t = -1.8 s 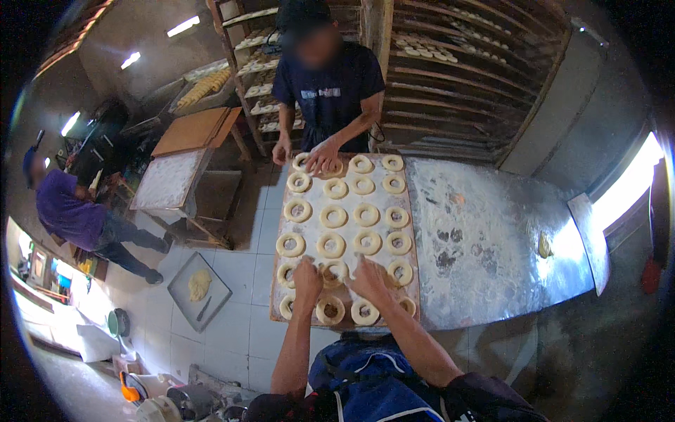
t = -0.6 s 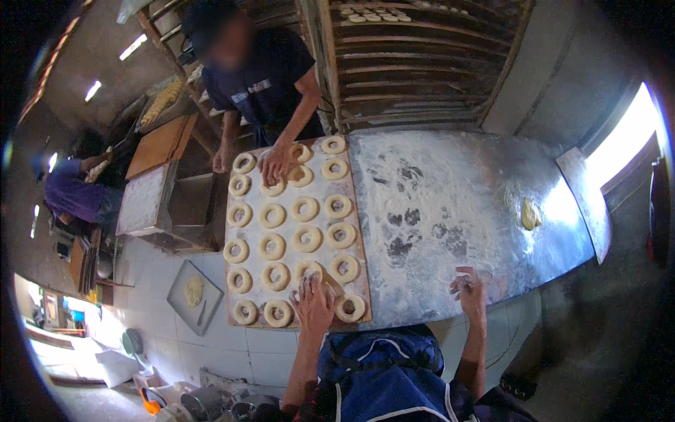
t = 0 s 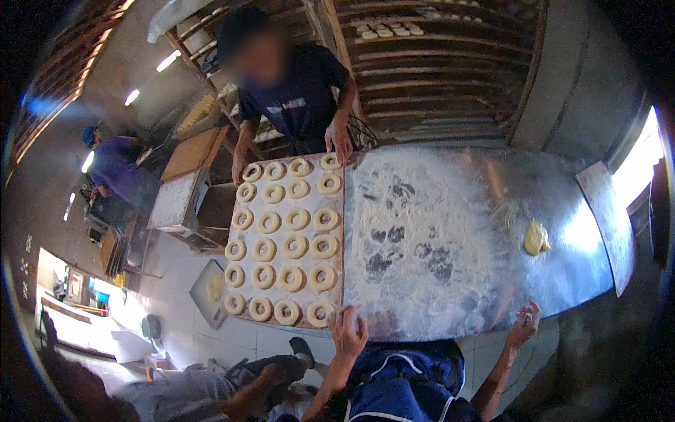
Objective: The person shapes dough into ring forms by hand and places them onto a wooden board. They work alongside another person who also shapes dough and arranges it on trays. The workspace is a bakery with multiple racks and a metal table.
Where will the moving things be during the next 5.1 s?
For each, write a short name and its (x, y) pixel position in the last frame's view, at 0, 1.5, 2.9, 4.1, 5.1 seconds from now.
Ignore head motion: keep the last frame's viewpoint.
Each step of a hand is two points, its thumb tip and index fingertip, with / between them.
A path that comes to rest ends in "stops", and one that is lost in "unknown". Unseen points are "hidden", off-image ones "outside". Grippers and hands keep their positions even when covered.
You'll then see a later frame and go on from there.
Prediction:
left hand: (358, 317)/(353, 306) (317, 330)/(296, 333) (316, 333)/(298, 336) (317, 331)/(293, 338) (316, 328)/(292, 333)
right hand: (525, 309)/(528, 304) (516, 298)/(519, 297) stops

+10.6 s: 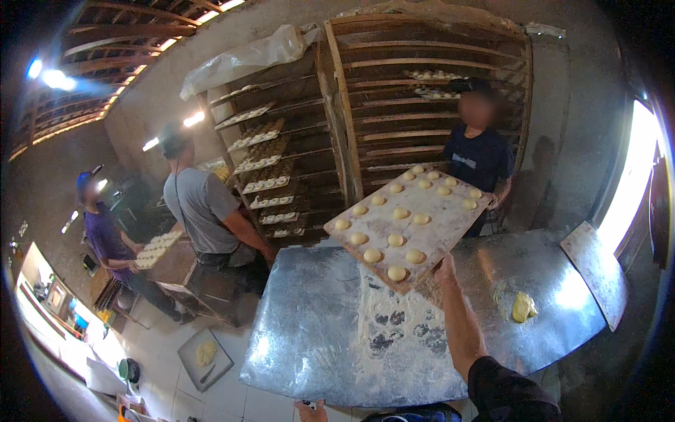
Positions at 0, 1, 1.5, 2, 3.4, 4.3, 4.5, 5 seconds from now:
wooden board with sparse dough balls: (409, 222) (473, 314) (572, 297) (595, 266) (588, 278) stops
wooden board with rows of dough balls: (436, 94) (436, 94) (436, 94) (436, 94) (436, 94) (301, 321) (296, 324) (293, 322)
dough ball: hidden hidden hidden hidden (257, 362) (257, 362) (257, 362) (300, 371)
dough ball: hidden hidden hidden hidden (292, 374) (292, 374) (292, 374) (326, 381)
left hand: (323, 397)/(301, 400) (323, 396)/(299, 392) (319, 396)/(306, 390) (307, 397)/(295, 399) (257, 404)/(263, 408) (231, 375)/(230, 373) (230, 385)/(225, 378) (304, 402)/(296, 390)
right hand: (438, 246)/(432, 242) (511, 366)/(511, 351) (560, 338)/(564, 332) (578, 276)/(583, 276) (352, 360)/(357, 347) (345, 381)/(354, 362) (342, 388)/(347, 375) (324, 404)/(323, 390)

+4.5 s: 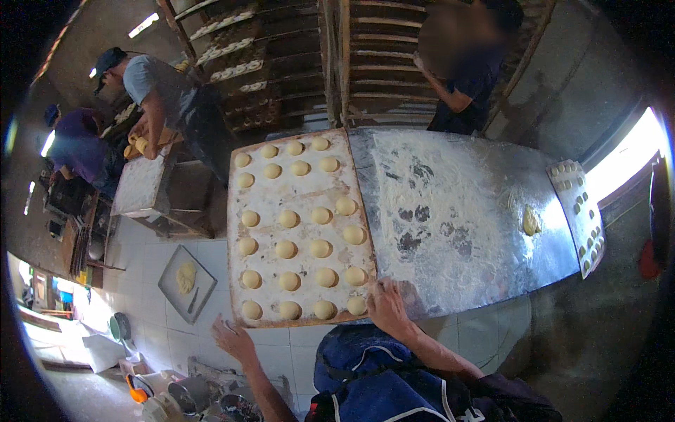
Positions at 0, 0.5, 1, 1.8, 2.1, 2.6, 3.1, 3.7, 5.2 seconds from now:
dough ball: (324, 309) (323, 316) (399, 285) (413, 252) (426, 272) (325, 304) hidden hidden (344, 303)
dough ball: (356, 306) (355, 310) (446, 270) (457, 246) (451, 266) (360, 301) stops
dough ball: (326, 277) (326, 277) (326, 277) (326, 277) (326, 277) (326, 277) (322, 280) (393, 254) (360, 271)
dough ball: (354, 275) (354, 275) (354, 275) (354, 275) (354, 275) (354, 275) (355, 272) (435, 219) (406, 254)
left hand: (234, 324)/(226, 317) (327, 326)/(316, 314) (405, 290)/(399, 279) (423, 245)/(414, 230) (420, 275)/(414, 264) (321, 302)/(312, 293) (331, 282)/(316, 274) (395, 258)/(387, 241) (365, 274)/(355, 267)
right hand: (368, 302)/(371, 285) (350, 324)/(346, 307) (438, 277)/(436, 264) (437, 242)/(446, 219) (445, 266)/(449, 258) (359, 293)/(365, 274) (343, 286)/(348, 268) (429, 224)/(431, 213) (406, 257)/(403, 245)

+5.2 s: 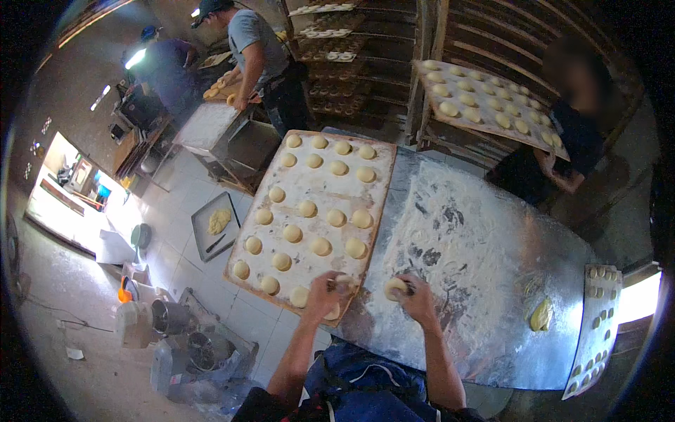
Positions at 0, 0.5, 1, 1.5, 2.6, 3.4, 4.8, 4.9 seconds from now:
dough ball: (344, 283) (315, 267) stops
dough ball: (397, 288) (343, 274) stops
dough ball: (299, 296) (299, 296) (281, 295) (317, 303) (409, 271) (329, 292) (271, 282) (268, 282)
dough ball: (282, 261) (282, 261) (291, 264) (398, 300) (488, 314) (387, 291) (270, 255) (273, 253)
left hand: (349, 287)/(345, 277) (318, 280)/(319, 258) (282, 295)/(272, 286) (330, 308)/(327, 295) (452, 271)/(454, 249) (328, 295)/(326, 286) (269, 286)/(259, 272) (257, 279)/(247, 268)
right hand: (396, 291)/(399, 279) (347, 289)/(360, 267) (283, 265)/(291, 258) (385, 305)/(394, 294) (469, 298)/(489, 281) (387, 296)/(396, 284) (281, 265)/(277, 247) (280, 262)/(277, 245)

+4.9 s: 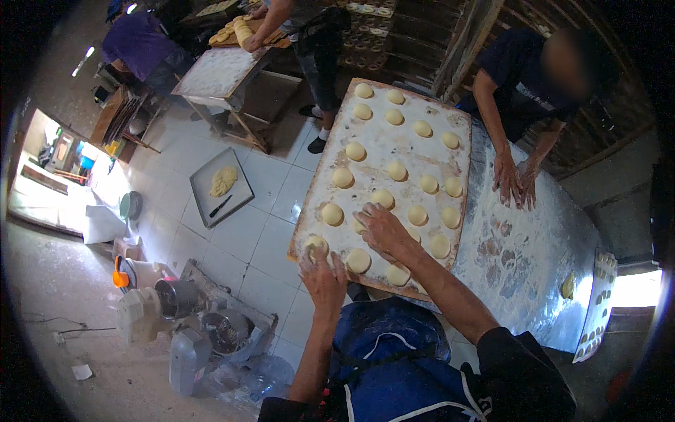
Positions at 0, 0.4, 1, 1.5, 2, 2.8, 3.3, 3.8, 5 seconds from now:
dough ball: (315, 247) (315, 249) (476, 282) (479, 269) (471, 280) (316, 245) stops
dough ball: (332, 214) (328, 209) (520, 303) (532, 296) (515, 306) (323, 217) stops
dough ball: (418, 215) (418, 215) (418, 215) (418, 215) (418, 215) (418, 215) (408, 214) (475, 234) (520, 246)
dough ball: (450, 217) (450, 217) (450, 217) (450, 217) (450, 217) (450, 217) (446, 218) (505, 256) (533, 275)
left hand: (339, 257)/(323, 245) (323, 254)/(310, 245) (473, 286)/(477, 267) (492, 264)/(492, 240) (466, 286)/(469, 271) (313, 246)/(298, 233) (412, 217)/(405, 202) (473, 237)/(469, 220) (510, 246)/(513, 236)
right hand: (360, 233)/(355, 213) (319, 217)/(324, 211) (509, 306)/(515, 297) (511, 282)/(526, 264) (515, 305)/(521, 300) (319, 219)/(320, 199) (436, 220)/(443, 211) (495, 253)/(503, 248) (529, 277)/(538, 272)

